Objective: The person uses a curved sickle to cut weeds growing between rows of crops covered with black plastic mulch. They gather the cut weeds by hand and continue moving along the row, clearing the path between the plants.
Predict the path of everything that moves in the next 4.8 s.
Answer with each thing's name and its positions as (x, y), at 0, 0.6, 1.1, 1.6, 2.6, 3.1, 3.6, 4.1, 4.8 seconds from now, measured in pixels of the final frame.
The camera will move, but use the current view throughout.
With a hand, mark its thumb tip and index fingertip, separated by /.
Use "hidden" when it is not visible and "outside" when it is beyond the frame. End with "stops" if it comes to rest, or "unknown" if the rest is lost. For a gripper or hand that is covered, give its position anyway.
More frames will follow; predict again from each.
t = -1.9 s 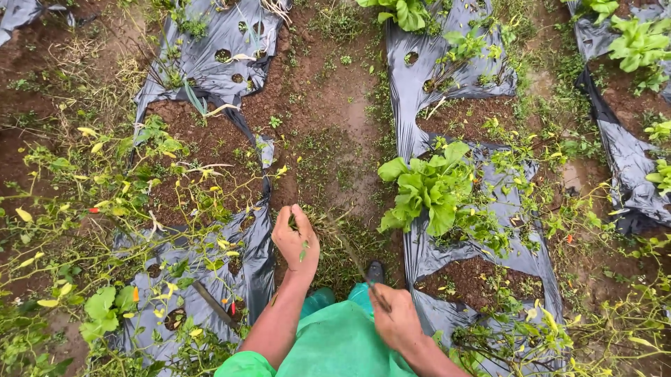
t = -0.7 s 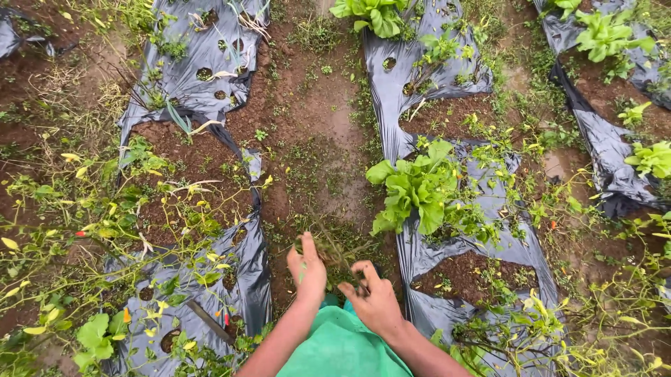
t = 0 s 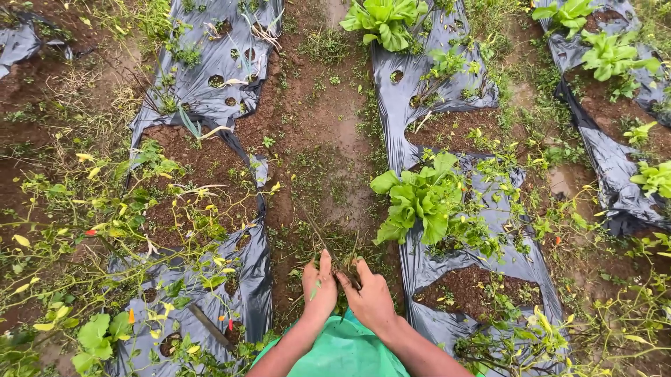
curved sickle with dark handle: (342, 264) (349, 319) (350, 307) (361, 278) (348, 311) (347, 288) (348, 301) (354, 285) (356, 272)
small clump of cut weeds: (340, 262) (302, 247) (313, 252) (314, 263) (315, 263) (328, 271) (317, 261) (324, 267) (300, 251)
left hand: (325, 251)/(324, 276) (286, 240)/(290, 241) (304, 252)/(305, 261) (301, 264)/(309, 250) (297, 256)/(297, 262) (315, 265)/(321, 274) (299, 254)/(305, 257) (310, 254)/(321, 262) (306, 250)/(309, 256)
right hand: (339, 274)/(351, 277) (359, 311)/(383, 323) (363, 303)/(382, 319) (362, 285)/(375, 308) (360, 302)/(377, 320) (356, 287)/(369, 305) (364, 303)/(380, 320) (359, 287)/(375, 306) (360, 281)/(376, 301)

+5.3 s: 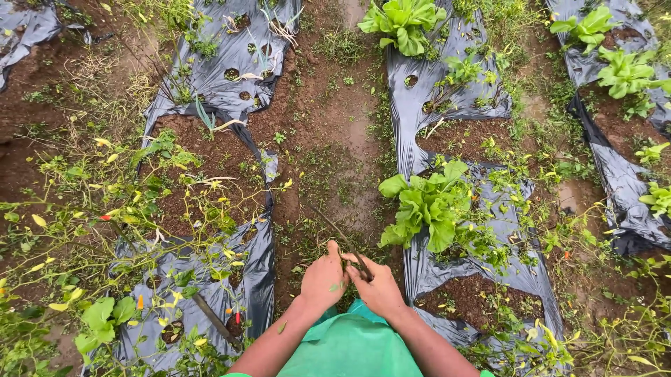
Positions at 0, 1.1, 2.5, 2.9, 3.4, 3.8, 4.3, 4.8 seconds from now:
curved sickle with dark handle: (350, 248) (369, 229) (417, 184) (410, 177) (413, 164) (414, 175) (413, 178) (406, 186)
small clump of cut weeds: hidden hidden (371, 204) (387, 196) (390, 193) (384, 190) hidden hidden
left hand: (345, 271)/(336, 254) (357, 275)/(345, 247) (386, 205)/(366, 198) (402, 201)/(399, 204) (410, 189)/(395, 198) (397, 185)/(395, 185) (401, 214)/(396, 199) (402, 227)/(397, 203)
right hand: (351, 271)/(342, 256) (351, 262)/(362, 276) (404, 224)/(402, 205) (403, 222)/(400, 194) (405, 207)/(404, 203) (405, 209)/(398, 197) (408, 211)/(399, 202) (407, 217)/(402, 213)

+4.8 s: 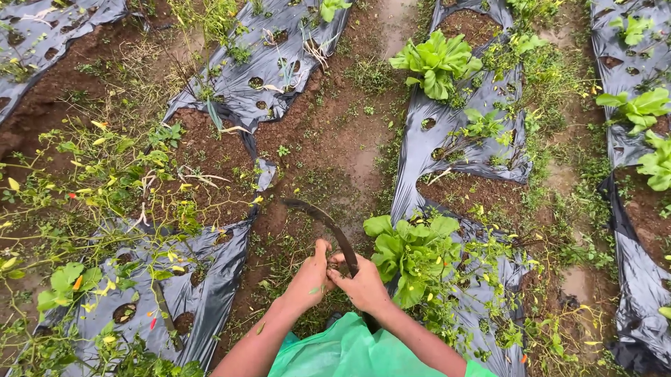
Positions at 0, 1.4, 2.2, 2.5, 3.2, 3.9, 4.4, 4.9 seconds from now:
curved sickle with dark handle: (342, 240) (337, 237) (338, 257) (342, 270) (333, 276) (328, 271) stops
left hand: (331, 280)/(333, 254) (328, 245)/(326, 258) (306, 235)/(312, 252) (289, 228)/(293, 245) (286, 223)/(288, 234) (293, 226)/(294, 234) (288, 219)/(290, 234) (295, 224)/(295, 230)
right hand: (333, 273)/(329, 267) (333, 263)/(331, 258) (344, 272)/(339, 264) (357, 287)/(362, 302) (343, 296)/(357, 308) (331, 288)/(341, 303) (341, 288)/(349, 301) (336, 290)/(345, 304)

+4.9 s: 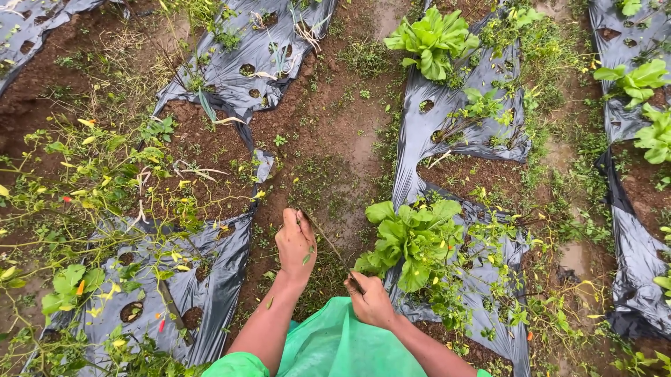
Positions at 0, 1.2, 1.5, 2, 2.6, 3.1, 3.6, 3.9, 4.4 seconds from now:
curved sickle with dark handle: (340, 258) (350, 248) (350, 251) (339, 259) (357, 248) (322, 275) (300, 283) (247, 289) (150, 363)
left hand: (301, 217)/(301, 222) (312, 222)/(313, 231) (310, 220)/(314, 226) (309, 222)/(309, 230) (297, 238)/(299, 245) (276, 262)/(275, 260) (237, 310)/(240, 320) (192, 365)/(196, 361) outside
right hand: (346, 280)/(355, 293) (358, 277)/(364, 298) (356, 279)/(362, 298) (341, 268)/(352, 288) (363, 268)/(372, 287) (331, 287)/(349, 296) (300, 299)/(317, 305) (267, 316)/(287, 319) outside

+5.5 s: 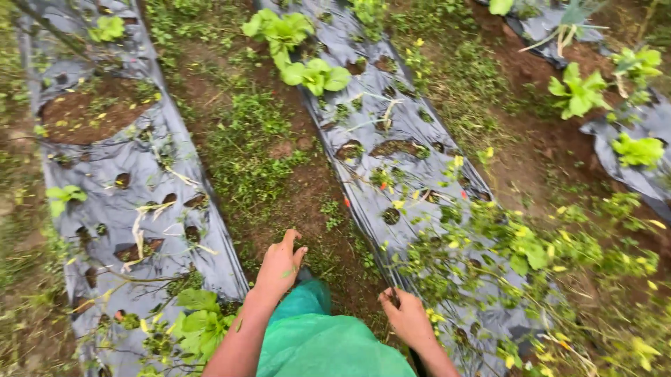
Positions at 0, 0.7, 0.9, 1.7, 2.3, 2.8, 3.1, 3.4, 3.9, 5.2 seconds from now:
curved sickle with dark handle: (386, 279) (274, 184) (269, 178) (283, 96) (277, 89) (261, 56) (243, 36) outside outside outside
left hand: (304, 250)/(301, 241) (230, 192)/(230, 211) (230, 191)/(232, 188) (192, 78)/(194, 92) (179, 92)/(178, 104) (169, 92)/(171, 105) (163, 100)/(162, 111) (154, 81)/(153, 92) (134, 18)/(143, 30) outside
right hand: (382, 296)/(384, 304) (275, 200)/(286, 193) (269, 191)/(279, 185) (276, 107)/(288, 102) (279, 96)/(280, 95) (257, 66)/(269, 61) (244, 41)/(251, 42) (212, 4)/(217, 10) outside outside

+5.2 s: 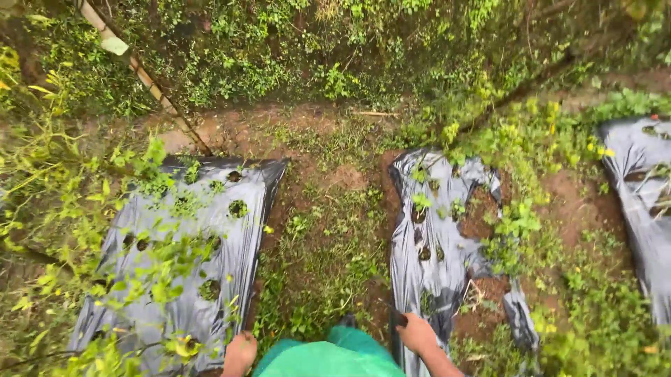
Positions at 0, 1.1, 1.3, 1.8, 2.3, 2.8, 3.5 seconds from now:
curved sickle with dark handle: (396, 313) (364, 158) (369, 133) (362, 147) (360, 122) (381, 115) (391, 102)
left hand: (252, 334)/(251, 339) (338, 38)/(343, 49) (352, 74)/(354, 77) (344, 155)/(343, 159) (314, 122)/(314, 127) (335, 118)/(336, 123) (392, 76)/(384, 84)
right hand: (398, 326)/(402, 317) (359, 166)/(368, 168) (366, 144)/(374, 144) (356, 156)/(363, 159) (350, 122)/(357, 128) (359, 118)/(361, 122) (391, 104)/(389, 104)

